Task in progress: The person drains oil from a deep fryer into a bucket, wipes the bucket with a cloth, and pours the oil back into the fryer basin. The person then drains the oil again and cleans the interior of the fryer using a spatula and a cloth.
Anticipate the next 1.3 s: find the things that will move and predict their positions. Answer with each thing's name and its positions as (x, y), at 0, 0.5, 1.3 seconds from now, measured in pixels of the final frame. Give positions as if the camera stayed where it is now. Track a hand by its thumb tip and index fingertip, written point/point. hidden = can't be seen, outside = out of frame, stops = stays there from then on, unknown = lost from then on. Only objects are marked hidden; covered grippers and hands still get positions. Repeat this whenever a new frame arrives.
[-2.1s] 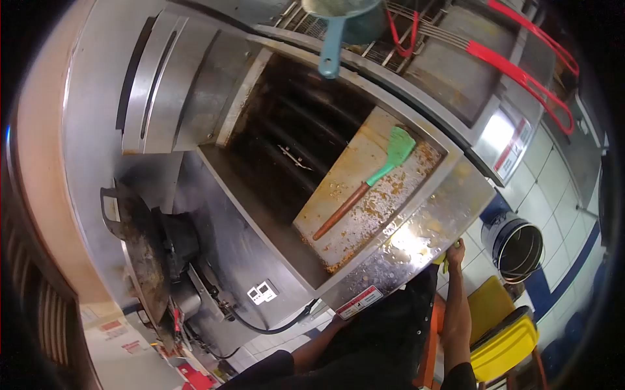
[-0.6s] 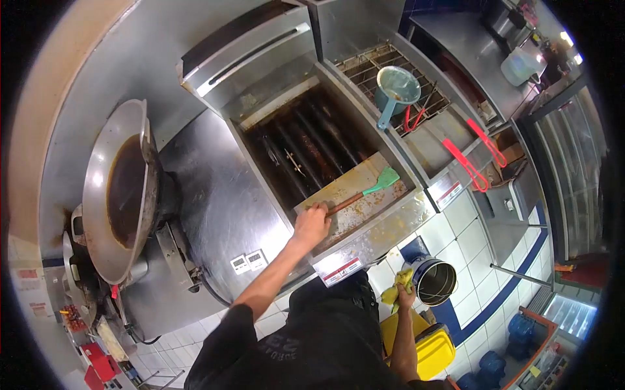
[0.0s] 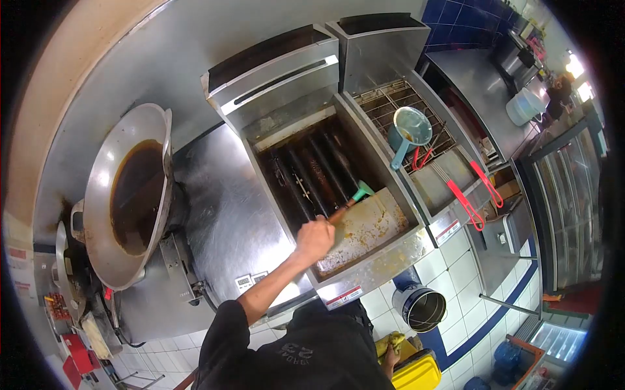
green spatula with wooden handle: (347, 206) (305, 160) hidden
left hand: (330, 225)/(322, 223) (314, 165)/(311, 168) (325, 188)/(323, 185)

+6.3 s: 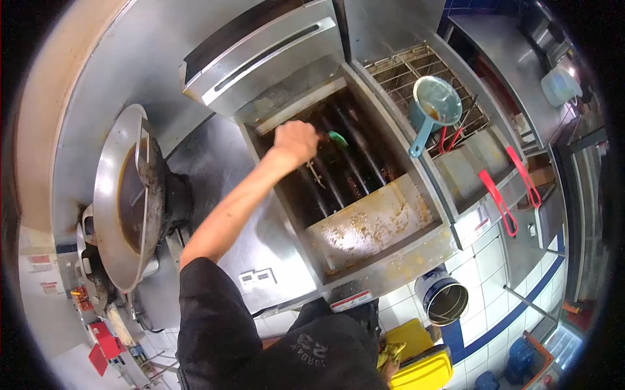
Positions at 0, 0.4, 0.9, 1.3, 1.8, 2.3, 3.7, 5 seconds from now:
green spatula with wooden handle: (325, 137) (290, 162) (311, 178) (312, 193) (327, 195) (373, 230) (373, 230) (321, 206)
yellow cloth: (391, 355) (388, 354) (384, 358) (384, 359) (391, 360) (417, 347) (438, 323) (417, 362)
left hand: (319, 140)/(305, 142) (282, 152)/(281, 153) (302, 197)/(300, 194) (298, 187)/(284, 182) (297, 208)/(294, 205) (352, 260)/(350, 250) (373, 306)/(376, 290) (300, 220)/(287, 220)
right hand: (388, 355)/(395, 353) (388, 354)/(393, 351) (383, 360)/(387, 357) (384, 360)/(388, 357) (392, 359)/(397, 357) (416, 350)/(426, 345) (452, 327)/(458, 314) (433, 363)/(431, 355)

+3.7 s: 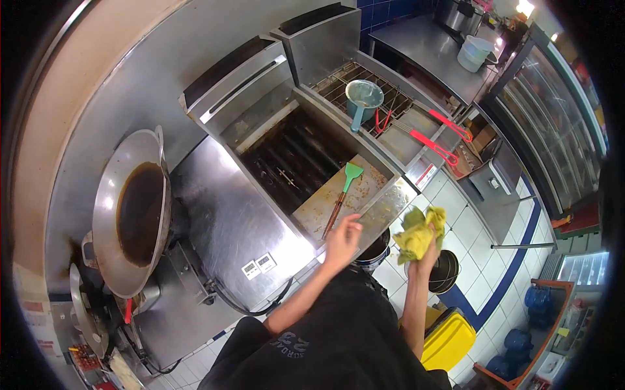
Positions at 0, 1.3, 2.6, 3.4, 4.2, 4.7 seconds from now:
green spatula with wooden handle: (342, 197) (299, 173) (277, 181) (277, 174) (272, 167) hidden
yellow cloth: (419, 234) (427, 302) (416, 312) stops
left hand: (358, 228)/(356, 217) (286, 182)/(276, 187) (273, 184)/(266, 183) (271, 173)/(262, 170) (266, 177)/(262, 175) (282, 194)/(275, 194)
right hand: (431, 229)/(432, 222) (443, 295)/(438, 292) (427, 308)/(426, 307) (428, 306)/(428, 305) (426, 309)/(426, 310) (429, 306)/(429, 306)

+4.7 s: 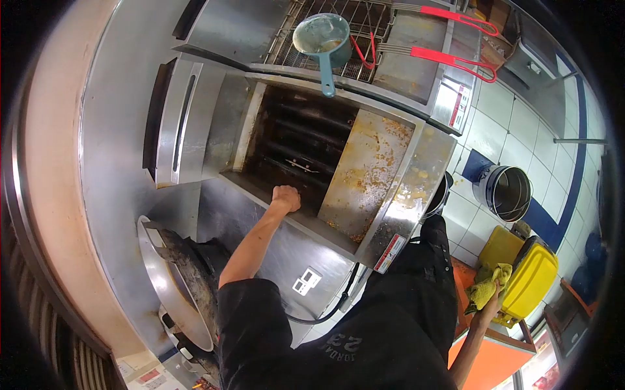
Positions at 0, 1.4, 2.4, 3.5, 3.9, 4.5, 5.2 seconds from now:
green spatula with wooden handle: hidden hidden (269, 171) (269, 170) (281, 178) (301, 191) hidden
yellow cloth: (487, 287) (487, 288) (481, 278) (484, 261) (488, 257) (487, 269) (486, 268)
left hand: (297, 197)/(291, 198) (260, 181)/(253, 181) (264, 177)/(256, 177) (265, 177)/(258, 180) (266, 183)/(263, 180) (298, 200)/(289, 201) (303, 197)/(301, 193)
right hand: (498, 282)/(500, 277) (497, 283)/(501, 279) (494, 272)/(495, 270) (495, 255)/(496, 252) (501, 254)/(502, 248) (500, 263)/(500, 259) (498, 263)/(498, 259)

